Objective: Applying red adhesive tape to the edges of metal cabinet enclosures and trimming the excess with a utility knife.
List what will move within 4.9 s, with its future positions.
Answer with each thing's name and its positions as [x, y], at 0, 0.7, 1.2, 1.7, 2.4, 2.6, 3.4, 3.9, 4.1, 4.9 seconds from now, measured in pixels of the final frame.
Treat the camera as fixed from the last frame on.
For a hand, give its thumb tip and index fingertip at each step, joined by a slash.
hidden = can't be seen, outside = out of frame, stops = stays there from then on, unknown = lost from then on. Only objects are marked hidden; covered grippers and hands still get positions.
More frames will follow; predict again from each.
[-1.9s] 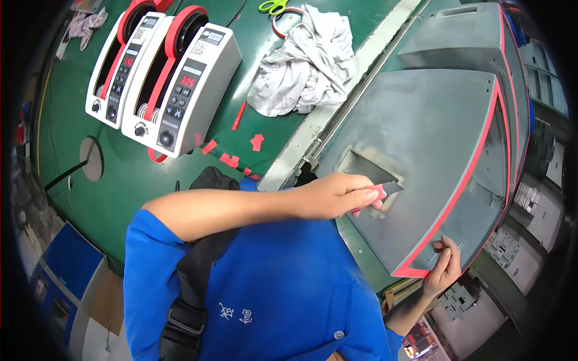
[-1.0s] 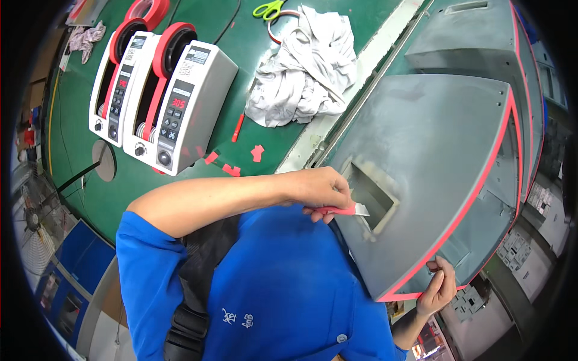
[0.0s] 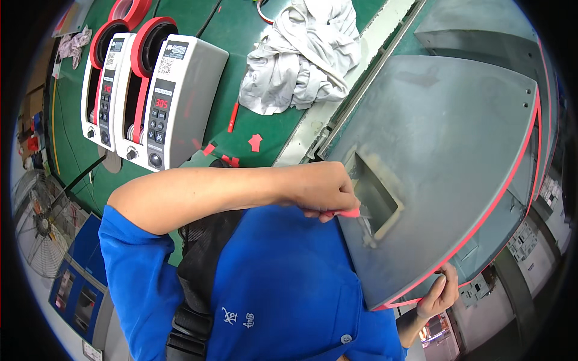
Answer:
red utility knife: [348, 213] [254, 163] [401, 304] [425, 258] [440, 225] [438, 224] [436, 215] [454, 233] [455, 247] [463, 240]
left hand: [357, 208]/[330, 221] [245, 137]/[264, 128] [406, 303]/[409, 300] [445, 287]/[462, 289] [467, 284]/[481, 272] [473, 277]/[483, 259] stops
right hand: [443, 275]/[441, 262] [434, 272]/[444, 269] [402, 307]/[408, 297] [428, 258]/[424, 256] [441, 227]/[436, 224] [439, 226]/[435, 224] [439, 218]/[431, 213] [454, 237]/[454, 231] [455, 251]/[458, 243] [463, 244]/[460, 242]

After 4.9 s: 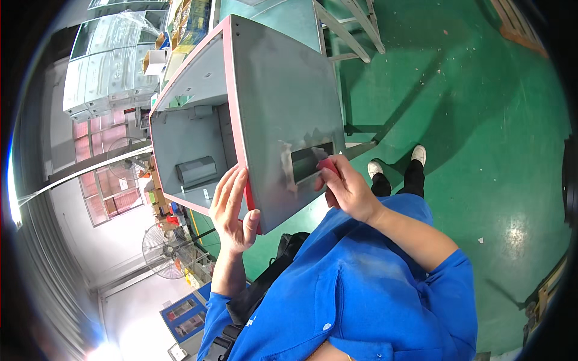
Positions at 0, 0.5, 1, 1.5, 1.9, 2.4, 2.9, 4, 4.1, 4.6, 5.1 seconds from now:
red utility knife: [328, 167] [311, 181] [310, 165] [306, 147] [303, 148] [304, 146] [306, 146] [299, 150] [299, 155] [303, 147] [301, 144]
right hand: [324, 172]/[321, 172] [310, 185]/[315, 188] [316, 172]/[312, 157] [310, 150]/[314, 143] [306, 150]/[313, 145] [310, 149]/[312, 142] [313, 147]/[315, 143] [312, 152]/[313, 149] [315, 159]/[315, 155] [307, 153]/[315, 147] [306, 142]/[311, 137]

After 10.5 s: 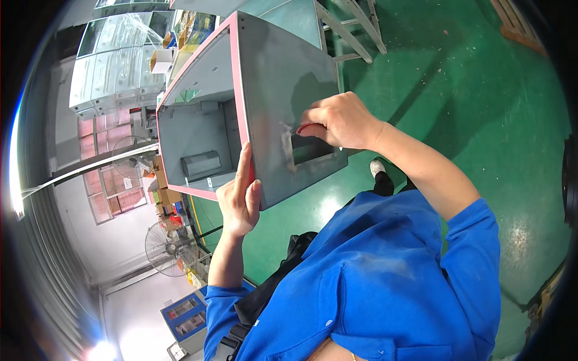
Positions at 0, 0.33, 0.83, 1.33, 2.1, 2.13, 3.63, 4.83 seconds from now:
right hand: [307, 132]/[311, 125] [303, 131]/[313, 125] [304, 133]/[313, 127] [311, 131]/[316, 131] [307, 137]/[317, 131] [307, 137]/[316, 131] [302, 134]/[313, 129] [308, 135]/[315, 137]

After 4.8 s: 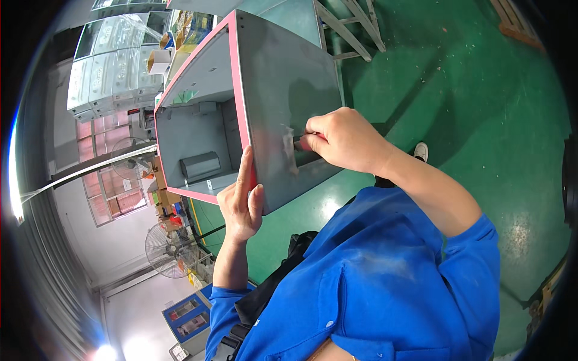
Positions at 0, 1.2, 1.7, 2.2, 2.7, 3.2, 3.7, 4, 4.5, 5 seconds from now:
red utility knife: [305, 138] [322, 132] [306, 137] [301, 138] [306, 133] [320, 135] [316, 129] [309, 130] [338, 113] [351, 145]
right hand: [310, 137]/[316, 139] [324, 137]/[323, 135] [303, 142]/[307, 138] [305, 134]/[305, 132] [305, 130]/[306, 133] [312, 142]/[306, 139] [309, 131]/[297, 133] [301, 138]/[293, 139] [331, 119]/[323, 122] [356, 147]/[345, 148]

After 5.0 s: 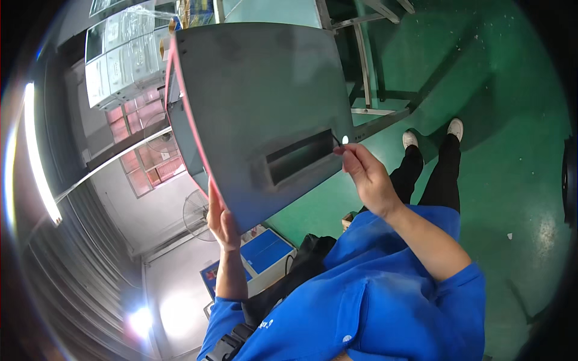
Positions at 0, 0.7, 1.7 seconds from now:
red utility knife: [342, 150] [292, 194] hidden
left hand: [220, 208]/[204, 176] [197, 219]/[196, 189] [252, 219]/[221, 203]
right hand: [346, 155]/[337, 152] [294, 196]/[289, 181] [346, 142]/[330, 130]

